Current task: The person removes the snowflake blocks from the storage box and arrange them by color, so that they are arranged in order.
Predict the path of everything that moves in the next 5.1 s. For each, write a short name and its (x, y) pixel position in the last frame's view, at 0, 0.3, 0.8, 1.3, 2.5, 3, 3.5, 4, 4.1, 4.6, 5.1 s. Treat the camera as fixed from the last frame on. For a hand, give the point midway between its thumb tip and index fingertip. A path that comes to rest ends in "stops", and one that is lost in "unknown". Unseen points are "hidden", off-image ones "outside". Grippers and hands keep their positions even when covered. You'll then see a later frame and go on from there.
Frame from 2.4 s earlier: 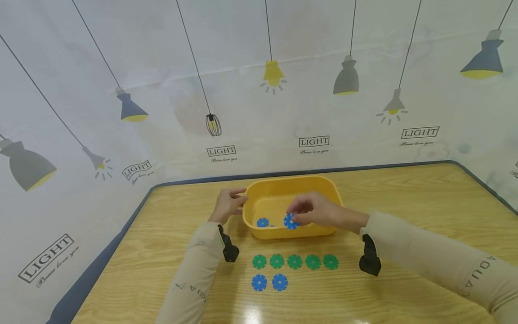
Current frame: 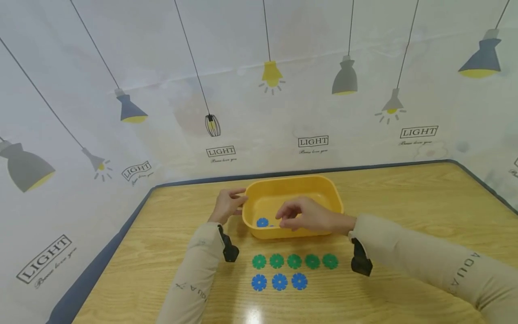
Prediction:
blue snowflake block: (262, 222) (262, 222) (262, 222) (262, 222) (262, 222) (271, 216) (285, 215) (305, 234) (308, 244) (318, 271) (321, 280)
right hand: (278, 220) (270, 207) (258, 205) (258, 210) (263, 219) (271, 210) (283, 208) (302, 228) (305, 237) (315, 261) (316, 269)

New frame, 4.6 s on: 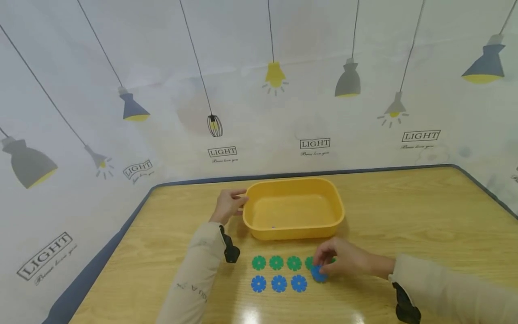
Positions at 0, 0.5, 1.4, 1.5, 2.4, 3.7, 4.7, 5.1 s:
right hand: (315, 263) (317, 272) (314, 254) (311, 242) (301, 210) (278, 224) (267, 225) (270, 217)

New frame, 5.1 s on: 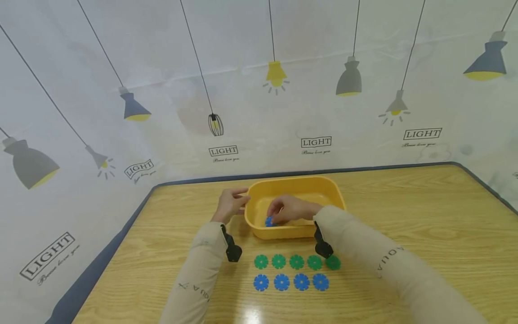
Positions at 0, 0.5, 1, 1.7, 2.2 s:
blue snowflake block: (270, 221) (297, 214) (314, 236) (338, 271) (341, 280)
right hand: (271, 216) (296, 208) (310, 228) (332, 261) (335, 268)

